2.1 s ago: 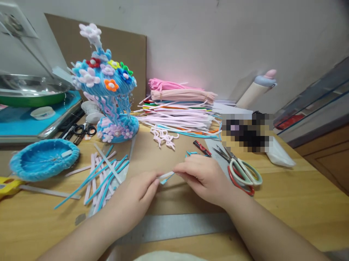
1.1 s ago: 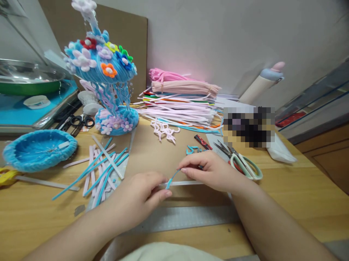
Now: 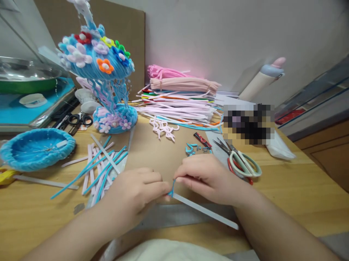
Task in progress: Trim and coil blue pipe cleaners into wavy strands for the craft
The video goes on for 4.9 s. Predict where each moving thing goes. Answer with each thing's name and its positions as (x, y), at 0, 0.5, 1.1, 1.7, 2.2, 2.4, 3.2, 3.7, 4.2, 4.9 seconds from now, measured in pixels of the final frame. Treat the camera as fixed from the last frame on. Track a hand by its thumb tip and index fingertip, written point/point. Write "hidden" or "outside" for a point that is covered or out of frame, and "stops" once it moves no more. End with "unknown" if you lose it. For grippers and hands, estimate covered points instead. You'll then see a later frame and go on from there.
translucent white glue stick: (199, 208) (176, 164) (200, 182) (168, 177) (189, 163) (183, 162) (184, 160) (183, 166) (183, 156) (157, 138)
trimmed blue pipe cleaner: (172, 188) (161, 170) (166, 176) (165, 178) (162, 170) (164, 169) (166, 172) (167, 175) (169, 162) (171, 162)
left hand: (164, 192)/(166, 195) (155, 170)/(155, 171) (161, 179)/(165, 184) (156, 180)/(156, 184) (161, 173)/(165, 177) (158, 175)/(157, 176) (164, 180)/(171, 184) (160, 182)/(160, 185) (161, 178)/(160, 164) (142, 156)/(143, 143)
right hand: (178, 180)/(177, 184) (174, 184)/(169, 186) (177, 171)/(177, 177) (175, 181)/(178, 187) (170, 174)/(171, 183) (168, 171)/(166, 182) (166, 173)/(169, 174) (169, 173)/(173, 173) (176, 159)/(177, 156) (186, 164)/(184, 156)

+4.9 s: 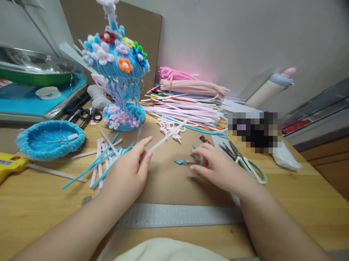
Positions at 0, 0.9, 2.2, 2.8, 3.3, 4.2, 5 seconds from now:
translucent white glue stick: (166, 137) (181, 156) (181, 200) (192, 203) (207, 183) (191, 153) (216, 216)
trimmed blue pipe cleaner: (196, 157) (174, 177) (177, 199) (175, 197) (176, 187) (171, 170) (180, 199)
left hand: (151, 153)/(153, 141) (174, 170)/(174, 174) (181, 203)/(169, 216) (180, 207)/(167, 220) (181, 196)/(181, 210) (176, 173)/(173, 183) (175, 200)/(176, 206)
right hand: (193, 165)/(190, 157) (182, 179)/(173, 181) (184, 195)/(178, 204) (191, 193)/(188, 201) (181, 193)/(176, 185) (178, 178)/(177, 178) (182, 187)/(187, 187)

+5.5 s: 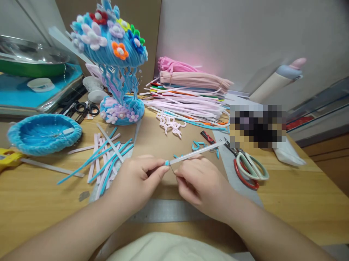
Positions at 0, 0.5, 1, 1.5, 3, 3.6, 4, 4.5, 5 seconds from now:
translucent white glue stick: (194, 154) (179, 183) (184, 139) (181, 184) (199, 190) (215, 210) (212, 205) (163, 142) (154, 122)
trimmed blue pipe cleaner: (169, 165) (174, 181) (164, 157) (174, 182) (175, 180) (179, 191) (180, 188) (193, 148) (174, 151)
left hand: (166, 168)/(167, 178) (163, 184)/(162, 192) (164, 160)/(164, 171) (160, 182)/(161, 189) (163, 179)/(168, 181) (161, 191)/(176, 179) (164, 187)/(177, 179) (142, 146)/(144, 145) (136, 138)/(139, 137)
right hand: (181, 177)/(182, 186) (182, 180)/(181, 183) (177, 175)/(175, 182) (186, 174)/(182, 179) (179, 178)/(185, 182) (193, 191)/(191, 208) (189, 189)/(187, 203) (195, 156)/(193, 158) (203, 138)/(200, 139)

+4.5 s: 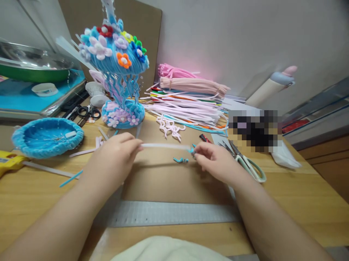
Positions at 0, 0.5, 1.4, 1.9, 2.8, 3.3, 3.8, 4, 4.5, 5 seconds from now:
translucent white glue stick: (164, 146) (155, 126) (171, 145) (186, 161) (192, 154) (178, 185) (213, 206) (210, 192) (192, 156) (189, 162)
trimmed blue pipe cleaner: (193, 151) (174, 154) stops
trimmed blue pipe cleaner: (195, 152) (195, 152) (185, 159) (175, 182) (173, 173) (173, 182) (178, 194) (174, 190) (171, 169) (168, 173)
left hand: (143, 149)/(145, 149) (137, 141)/(140, 140) (167, 163)/(171, 165) (172, 186)/(177, 186) (174, 176)/(176, 183) (169, 191)/(161, 200) (174, 206)/(169, 217) (177, 200)/(176, 215) (176, 171)/(170, 183) (164, 171)/(161, 182)
right hand: (194, 159)/(192, 161) (202, 142)/(199, 142) (186, 159)/(186, 162) (172, 176)/(173, 182) (179, 174)/(170, 171) (177, 186)/(177, 186) (189, 192)/(178, 195) (180, 186)/(181, 186) (179, 175)/(173, 177) (178, 194)/(176, 200)

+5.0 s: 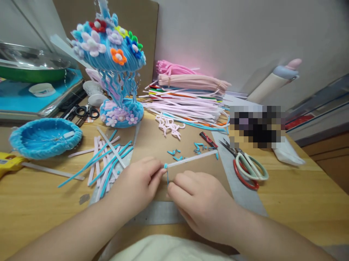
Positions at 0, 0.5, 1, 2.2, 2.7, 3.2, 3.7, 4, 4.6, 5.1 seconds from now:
translucent white glue stick: (188, 160) (213, 213) (189, 154) (188, 151) (214, 204) (195, 162) (171, 175) (175, 180) (192, 191) (170, 159)
trimmed blue pipe cleaner: (167, 172) (178, 191) (167, 166) (165, 163) (176, 190) (167, 168) (165, 175) (171, 179) (172, 178) (184, 161)
left hand: (163, 170)/(161, 181) (164, 197)/(168, 206) (164, 167)/(162, 177) (162, 165)/(162, 174) (169, 189)/(171, 198) (165, 171)/(160, 185) (159, 178)/(155, 189) (159, 179)/(164, 181) (162, 178)/(171, 173) (153, 162)/(157, 159)
right hand: (178, 193)/(176, 199) (189, 174)/(192, 181) (178, 185)/(178, 191) (178, 182)/(177, 186) (181, 179)/(181, 184) (179, 178)/(180, 183) (177, 177)/(175, 182) (175, 180)/(183, 184) (174, 182)/(173, 186) (184, 160)/(186, 164)

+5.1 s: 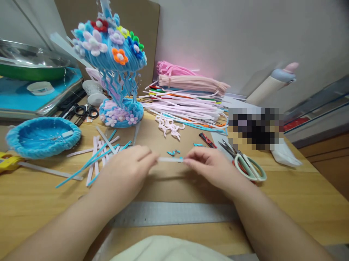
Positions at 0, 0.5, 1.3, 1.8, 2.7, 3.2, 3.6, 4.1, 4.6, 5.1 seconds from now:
translucent white glue stick: (170, 159) (152, 133) (167, 129) (181, 150) (180, 167) (201, 163) (217, 188) (216, 188) (207, 165) (194, 159)
trimmed blue pipe cleaner: (184, 161) (173, 148) stops
trimmed blue pipe cleaner: (198, 145) (198, 146) (188, 162) (172, 173) (170, 164) (172, 172) (175, 185) (176, 185) (173, 176) (168, 172)
left hand: (153, 162)/(157, 159) (136, 144)/(137, 145) (157, 152)/(161, 152) (158, 168)/(169, 163) (167, 171)/(163, 182) (176, 175)/(180, 185) (185, 194)/(184, 205) (182, 194)/(182, 204) (176, 180)/(175, 189) (165, 167)/(166, 174)
right hand: (184, 161)/(185, 164) (197, 141)/(190, 137) (190, 161)/(189, 157) (172, 171)/(176, 172) (193, 152)/(188, 148) (192, 149)/(186, 151) (177, 182)/(175, 180) (179, 182)/(175, 182) (175, 179)/(179, 177) (176, 188)/(175, 196)

